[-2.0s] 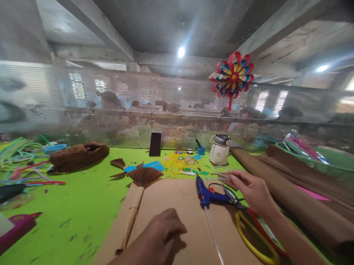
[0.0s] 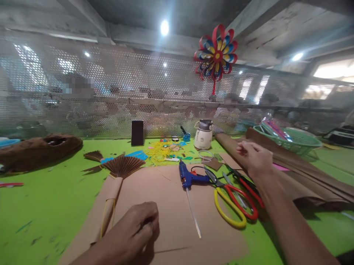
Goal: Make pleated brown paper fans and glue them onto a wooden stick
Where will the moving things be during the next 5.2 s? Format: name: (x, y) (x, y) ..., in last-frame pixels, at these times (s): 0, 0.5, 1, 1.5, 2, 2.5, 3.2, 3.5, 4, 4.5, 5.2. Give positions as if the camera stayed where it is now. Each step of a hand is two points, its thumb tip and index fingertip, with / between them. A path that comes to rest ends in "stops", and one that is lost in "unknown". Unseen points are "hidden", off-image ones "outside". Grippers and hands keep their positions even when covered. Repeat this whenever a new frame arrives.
small brown paper sheet: (229, 160) (229, 160) (224, 159) (220, 157) (229, 155) (212, 151) (147, 213) (149, 217) (150, 217) (148, 221) (152, 213)
pleated brown fan on a stick: (117, 182) (117, 182) (117, 182) (117, 182) (117, 182) (117, 182) (127, 188) (129, 185) (128, 188) (132, 190) (132, 198)
left hand: (148, 232)/(151, 241) (156, 223)/(153, 236) (163, 223)/(154, 238) (163, 223)/(154, 238) (162, 224)/(154, 239) (162, 226)/(159, 234) (151, 196)/(153, 203) (146, 191)/(145, 192) (154, 202)/(147, 192) (158, 217)/(151, 177) (151, 198)/(150, 197)
right hand: (241, 143)/(239, 145) (220, 156)/(220, 157) unknown

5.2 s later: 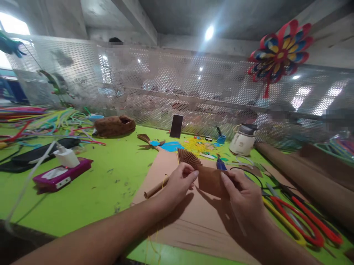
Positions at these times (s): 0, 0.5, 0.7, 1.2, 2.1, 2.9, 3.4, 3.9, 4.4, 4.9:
small brown paper sheet: (210, 181) (210, 178) (205, 188) (209, 198) (210, 202) (209, 208) (210, 205) stops
left hand: (200, 174)/(197, 174) (214, 182)/(222, 184) (215, 187)/(214, 174) (209, 184)/(211, 190) (209, 187)/(202, 181) (211, 186)/(213, 200) (212, 187)/(212, 197) (211, 188)/(205, 201) stops
right hand: (223, 177)/(220, 179) (213, 188)/(209, 187) (207, 191)/(199, 182) (216, 177)/(216, 179) (214, 188)/(214, 183) (212, 192)/(211, 192) (212, 189)/(209, 187) (217, 188)/(217, 189) (219, 184)/(213, 183) (214, 187)/(216, 193)

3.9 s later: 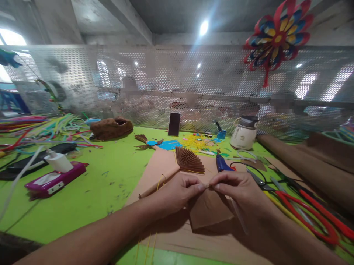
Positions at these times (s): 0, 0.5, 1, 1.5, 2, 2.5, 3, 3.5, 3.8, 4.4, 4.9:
small brown paper sheet: (209, 208) (208, 204) (209, 206) (209, 206) (210, 208) (211, 208) (209, 211) (209, 215) (212, 204) stops
left hand: (207, 187)/(201, 201) (207, 186)/(200, 200) (206, 186)/(201, 201) (206, 187)/(204, 200) (207, 188)/(203, 202) (208, 189)/(204, 202) (211, 190)/(211, 200) (211, 193)/(204, 203) (207, 189)/(198, 201) (205, 190)/(199, 199) (206, 189)/(205, 201)
right hand: (212, 186)/(213, 187) (214, 182)/(209, 181) (209, 185)/(212, 191) (208, 186)/(209, 190) (208, 186)/(212, 191) (210, 179)/(213, 192) (208, 185)/(212, 193) (207, 188)/(213, 196) (213, 181)/(220, 188) (212, 183)/(218, 188) (212, 183)/(216, 190)

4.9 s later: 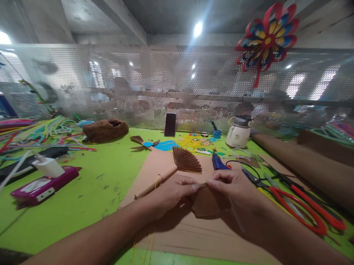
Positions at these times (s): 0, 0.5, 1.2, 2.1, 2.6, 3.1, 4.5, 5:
small brown paper sheet: (209, 201) (208, 202) (209, 198) (208, 204) (208, 189) (198, 188) (200, 214) (200, 208)
left hand: (202, 188)/(201, 201) (204, 192)/(204, 194) (201, 184)/(193, 186) (200, 184)/(196, 191) (199, 176)/(195, 182) (204, 186)/(206, 190) (197, 195)/(197, 199) (199, 190)/(197, 193)
right hand: (208, 182)/(212, 189) (207, 184)/(212, 190) (212, 180)/(215, 188) (209, 184)/(213, 192) (220, 166)/(211, 173) (212, 185)/(210, 192) (238, 177)/(232, 172) (205, 192)/(202, 199)

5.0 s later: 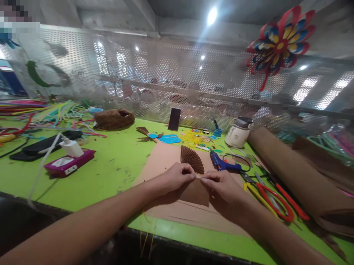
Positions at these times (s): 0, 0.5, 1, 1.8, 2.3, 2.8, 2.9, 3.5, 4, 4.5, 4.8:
small brown paper sheet: (196, 191) (200, 201) (199, 202) (199, 201) (200, 200) (199, 200) (199, 200) (197, 193) (198, 202) (196, 196) (199, 191)
left hand: (197, 178)/(194, 180) (195, 184)/(198, 189) (197, 186)/(197, 189) (194, 185)/(191, 191) (193, 188)/(190, 193) (193, 190)/(188, 193) (193, 190)/(188, 194) (198, 177)/(190, 189) (200, 190)/(195, 195) (198, 185)/(195, 189) (200, 180)/(200, 189)
right hand: (201, 180)/(198, 185) (203, 189)/(205, 194) (201, 188)/(201, 193) (206, 187)/(206, 197) (211, 193)/(211, 200) (212, 195)/(211, 201) (211, 194)/(209, 200) (211, 195)/(211, 203) (209, 185)/(204, 183) (199, 181)/(201, 186) (199, 179)/(202, 182)

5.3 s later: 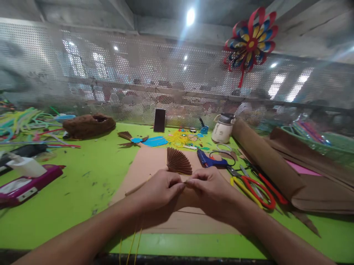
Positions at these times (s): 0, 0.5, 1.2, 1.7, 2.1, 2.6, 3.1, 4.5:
left hand: (183, 185)/(177, 197) (185, 184)/(188, 195) (185, 183)/(190, 190) (184, 182)/(185, 191) (187, 186)/(184, 195) (188, 187)/(181, 198) (185, 186)/(182, 195) (183, 186)/(183, 185)
right hand: (187, 185)/(191, 193) (191, 181)/(195, 188) (188, 187)/(186, 191) (190, 183)/(190, 189) (186, 187)/(188, 193) (187, 188)/(190, 193) (191, 182)/(196, 191) (192, 190)/(186, 182)

